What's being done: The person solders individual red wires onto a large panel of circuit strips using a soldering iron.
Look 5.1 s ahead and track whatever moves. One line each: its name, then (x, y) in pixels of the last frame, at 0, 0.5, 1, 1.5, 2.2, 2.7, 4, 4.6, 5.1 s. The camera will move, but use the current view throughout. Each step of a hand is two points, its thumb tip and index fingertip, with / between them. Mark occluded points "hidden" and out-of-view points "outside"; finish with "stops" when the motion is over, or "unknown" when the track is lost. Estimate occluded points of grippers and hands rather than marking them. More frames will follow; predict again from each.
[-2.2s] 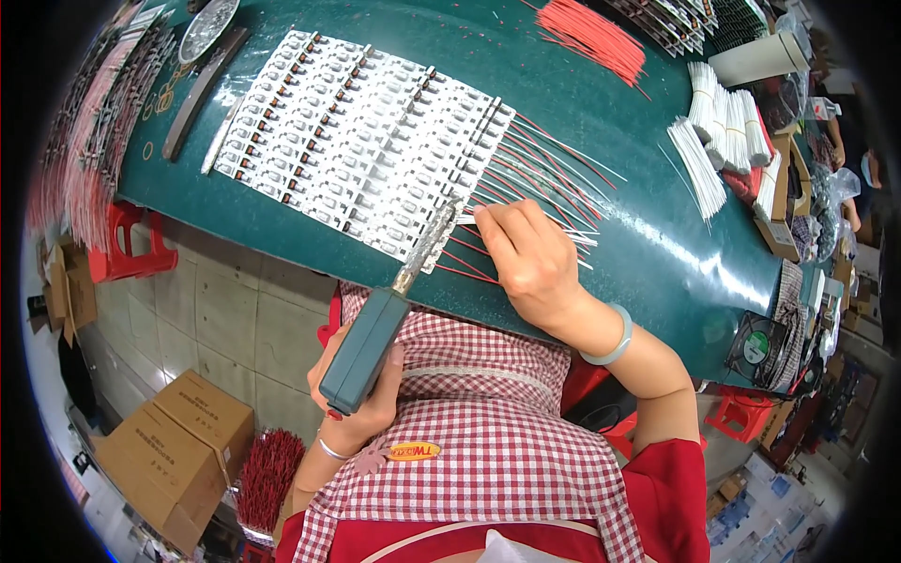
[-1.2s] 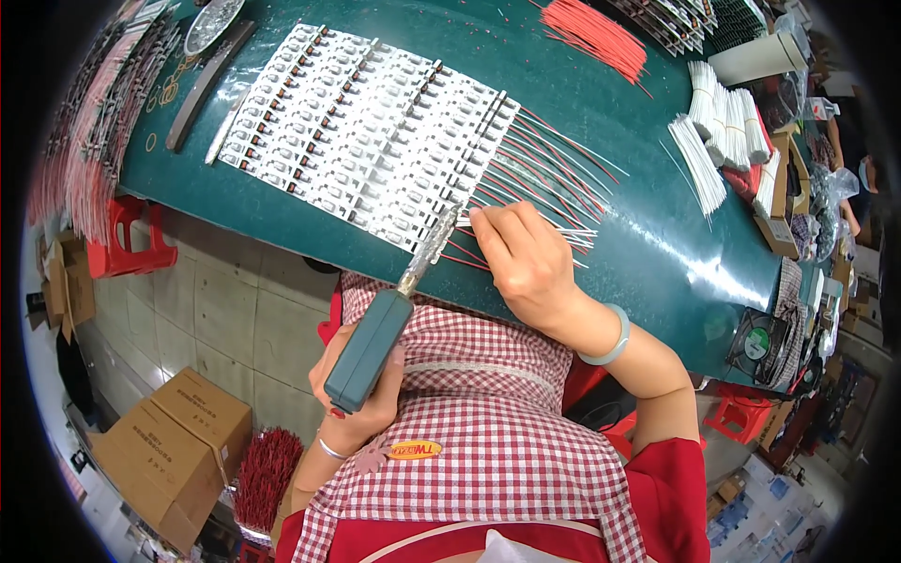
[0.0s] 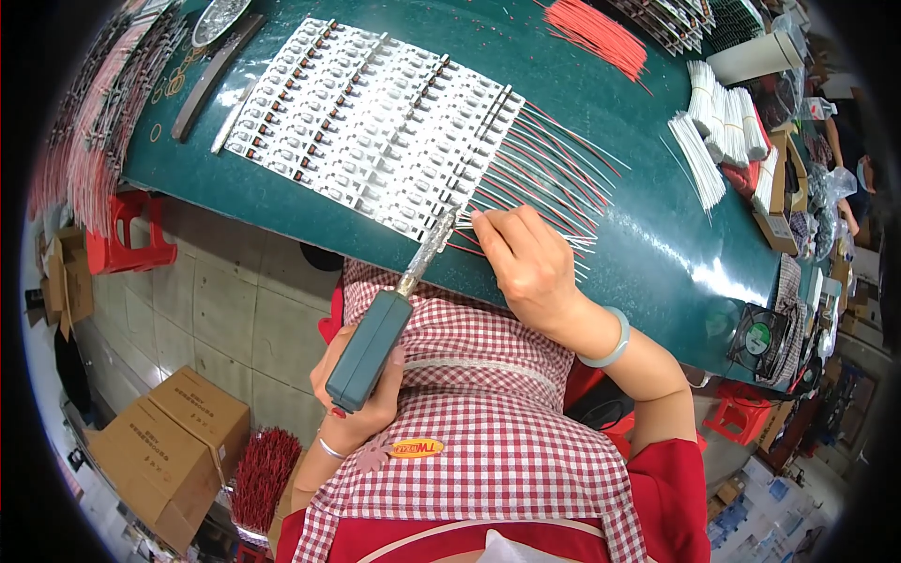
dark green soldering gun: (389, 311) (389, 314) (395, 314) (380, 323) (385, 328) (373, 332) (341, 335) (335, 327) (340, 324)
small bunch of white wires: (532, 232) (528, 240) (524, 244) (521, 254) (519, 253) (515, 263) (513, 264) (455, 234) (453, 236)
left hand: (394, 355)/(384, 337) (389, 358)/(382, 341) (394, 359)/(385, 347) (387, 366)/(376, 350) (388, 367)/(380, 357) (382, 375)/(371, 358) (360, 369)/(345, 347) (350, 363)/(338, 345) (347, 356)/(337, 345)
right hand: (492, 244)/(480, 213) (493, 250)/(479, 225) (487, 254)/(475, 227) (487, 260)/(472, 235) (481, 260)/(469, 236) (483, 270)/(466, 244) (478, 273)/(463, 247) (429, 241)/(400, 215) (430, 246)/(402, 217)

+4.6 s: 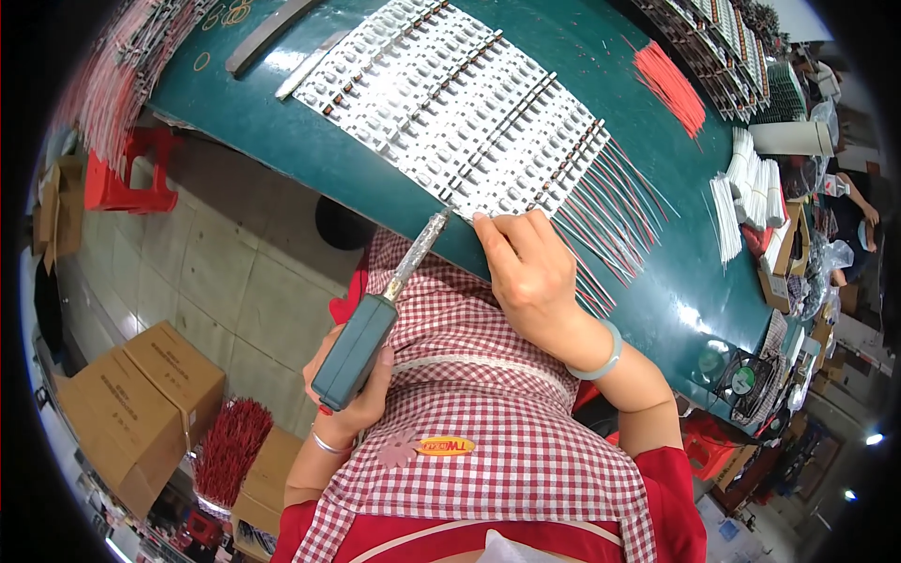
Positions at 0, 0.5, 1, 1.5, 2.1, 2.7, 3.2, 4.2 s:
dark green soldering gun: (373, 314) (385, 312) (374, 315) (391, 303) (355, 297) (296, 198) (290, 150) (302, 161)
white circuit strip panel: (458, 118) (458, 118) (458, 118) (458, 118) (458, 118) (495, 149) (506, 149) (506, 149)
left hand: (384, 353)/(374, 333) (386, 347)/(380, 334) (383, 353)/(373, 333) (395, 344)/(389, 326) (384, 341)/(371, 306) (333, 246)/(311, 201) (317, 194)/(316, 167) (344, 212)/(312, 166)
right hand: (498, 246)/(481, 215) (498, 250)/(481, 218) (495, 249)/(487, 215) (502, 240)/(497, 209) (501, 240)/(499, 211) (528, 285)/(543, 249) (701, 217)/(716, 205) (724, 205)/(727, 198)

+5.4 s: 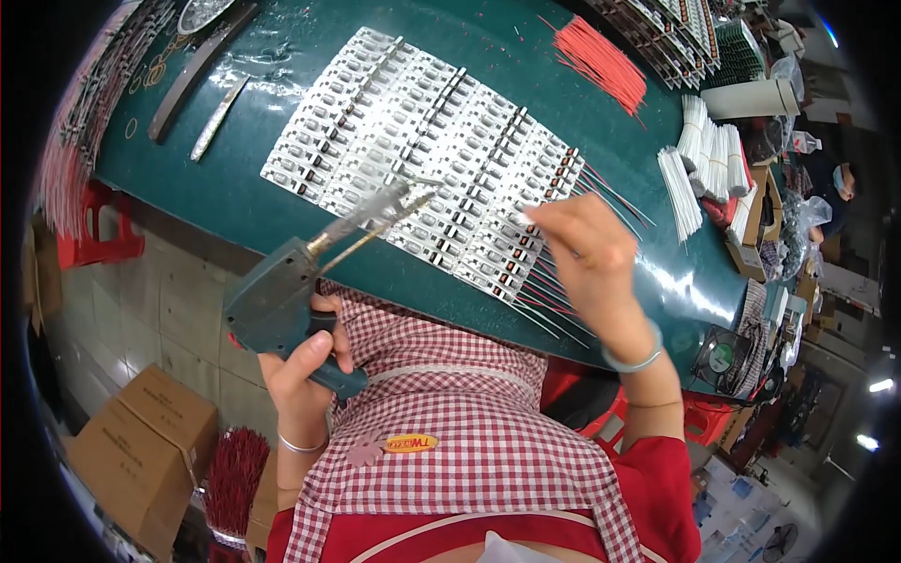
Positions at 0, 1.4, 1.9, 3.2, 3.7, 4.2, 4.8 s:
dark green soldering gun: (291, 270) (391, 350) (355, 322) (393, 338) (413, 322) (400, 336) (412, 319)
bunch of white wires: (577, 229) (537, 263) (545, 255) (543, 247) (541, 239) (544, 238) (550, 231)
left hand: (315, 333)/(310, 289) (389, 379)/(385, 358) (383, 382)/(369, 344) (395, 370)/(390, 352) (401, 358)/(400, 339) (395, 361)/(395, 345) (404, 354)/(404, 333)
right hand: (546, 230)/(535, 213) (500, 273)/(485, 250) (505, 276)/(499, 243) (504, 265)/(496, 233) (501, 256)/(493, 222) (501, 257)/(495, 221) (508, 244)/(502, 211)

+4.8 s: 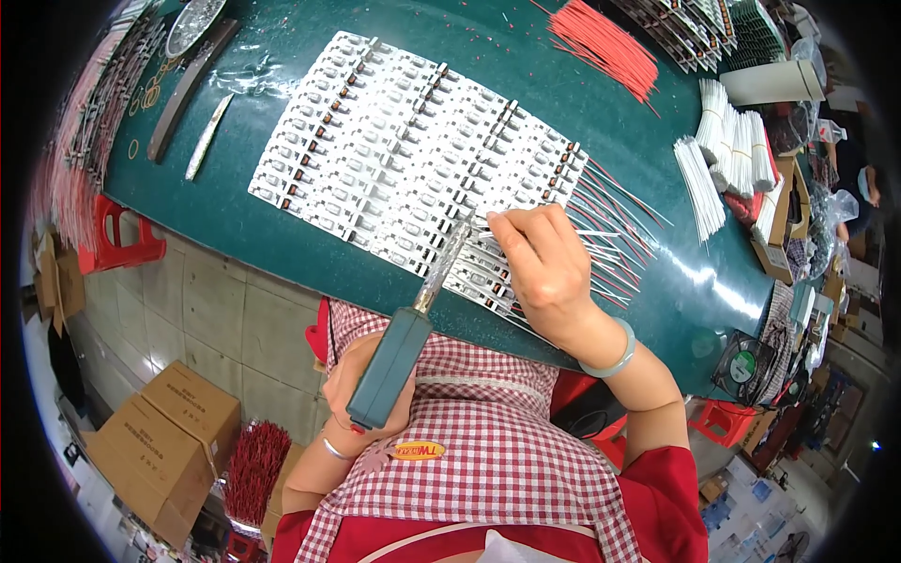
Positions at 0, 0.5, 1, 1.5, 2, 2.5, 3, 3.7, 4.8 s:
dark green soldering gun: (408, 328) (418, 324) (401, 335) (411, 320) (419, 317) (406, 320) (421, 308) (405, 313) (409, 302)
bunch of white wires: (553, 235) (554, 237) (554, 237) (552, 220) (554, 222) (560, 215) (556, 211) (563, 203) (570, 192)
left hand: (401, 364)/(399, 343) (401, 360)/(400, 343) (402, 364)/(399, 345) (409, 356)/(404, 336) (407, 357)/(406, 338) (408, 356)/(404, 333) (410, 347)/(406, 327) stops
right hand: (508, 250)/(499, 215) (508, 253)/(501, 215) (509, 254)/(500, 216) (514, 241)/(504, 205) (514, 246)/(504, 206) (519, 239)/(513, 199) (515, 234)/(508, 193) (522, 228)/(515, 187) (528, 212)/(522, 170)

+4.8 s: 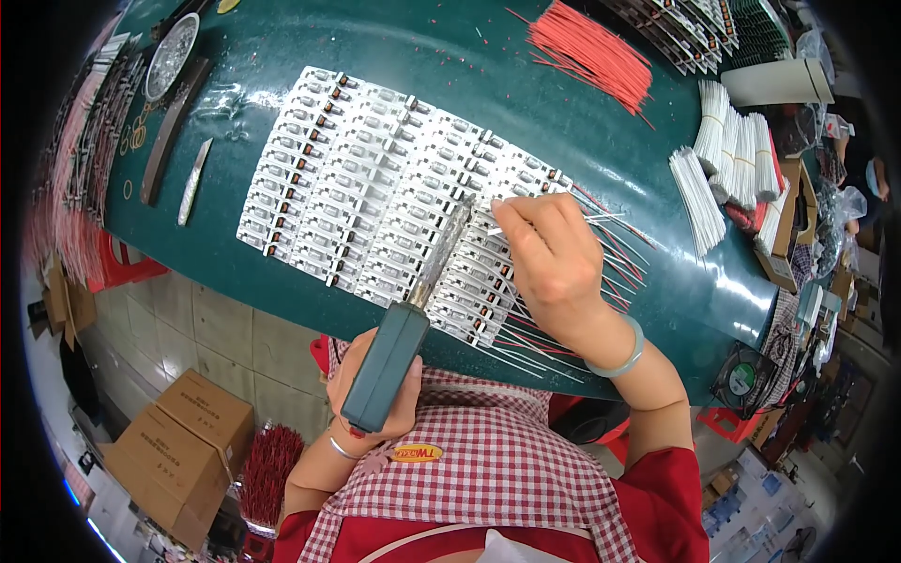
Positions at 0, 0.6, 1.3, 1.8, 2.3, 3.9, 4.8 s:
dark green soldering gun: (405, 322) (423, 300) (401, 305) (415, 286) (431, 281) (420, 273) (439, 246)
bunch of white wires: (555, 221) (554, 213) (563, 209) (559, 196) (558, 196) (565, 189) (568, 177)
left hand: (412, 368)/(404, 346) (420, 352)/(413, 330) (414, 358)/(403, 335) (422, 343)/(410, 321) (425, 338)/(418, 318) (425, 332)/(417, 310) (434, 310)/(430, 292)
right hand: (514, 240)/(504, 202) (514, 234)/(504, 196) (529, 227)/(516, 183) (523, 218)/(512, 183) (521, 219)/(512, 184) (525, 206)/(520, 175) (531, 192)/(526, 162)

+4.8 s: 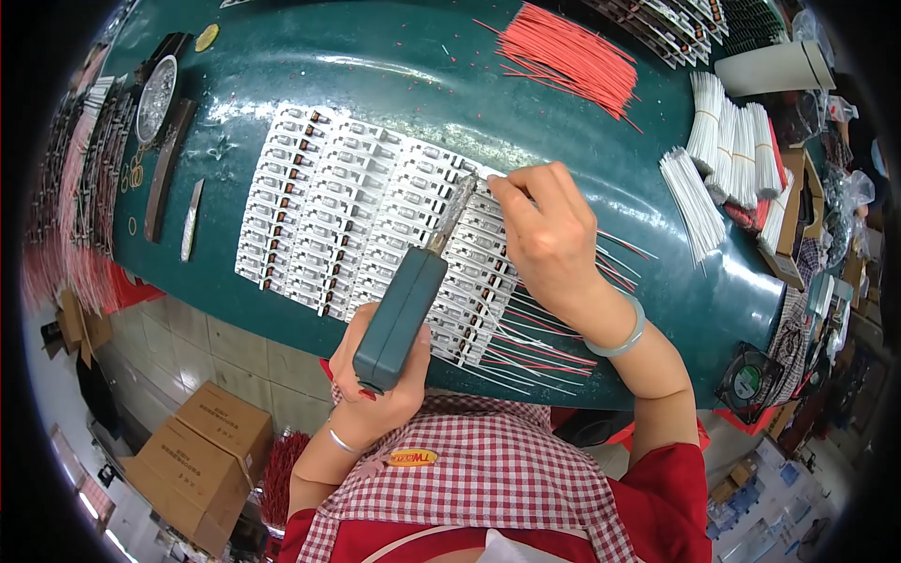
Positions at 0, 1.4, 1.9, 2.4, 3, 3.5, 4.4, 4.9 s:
dark green soldering gun: (420, 272) (322, 296) (356, 295) (370, 292) (369, 287) (400, 254) (423, 245) (410, 257)
bunch of red wires: hidden (565, 39) (615, 77) (617, 116) (622, 112) (561, 187) stops
left hand: (418, 334)/(412, 319) (361, 353)/(334, 326) (385, 354)/(366, 329) (393, 354)/(379, 335) (398, 350)/(382, 332) (415, 329)/(404, 316) (425, 317)/(418, 304) (423, 332)/(412, 321)
right hand: (510, 211)/(500, 182) (574, 51)/(558, 35) (615, 74)/(606, 73) (582, 116)/(573, 111) (573, 127)/(565, 117) (523, 191)/(504, 170) (521, 199)/(507, 169) (519, 207)/(511, 173)

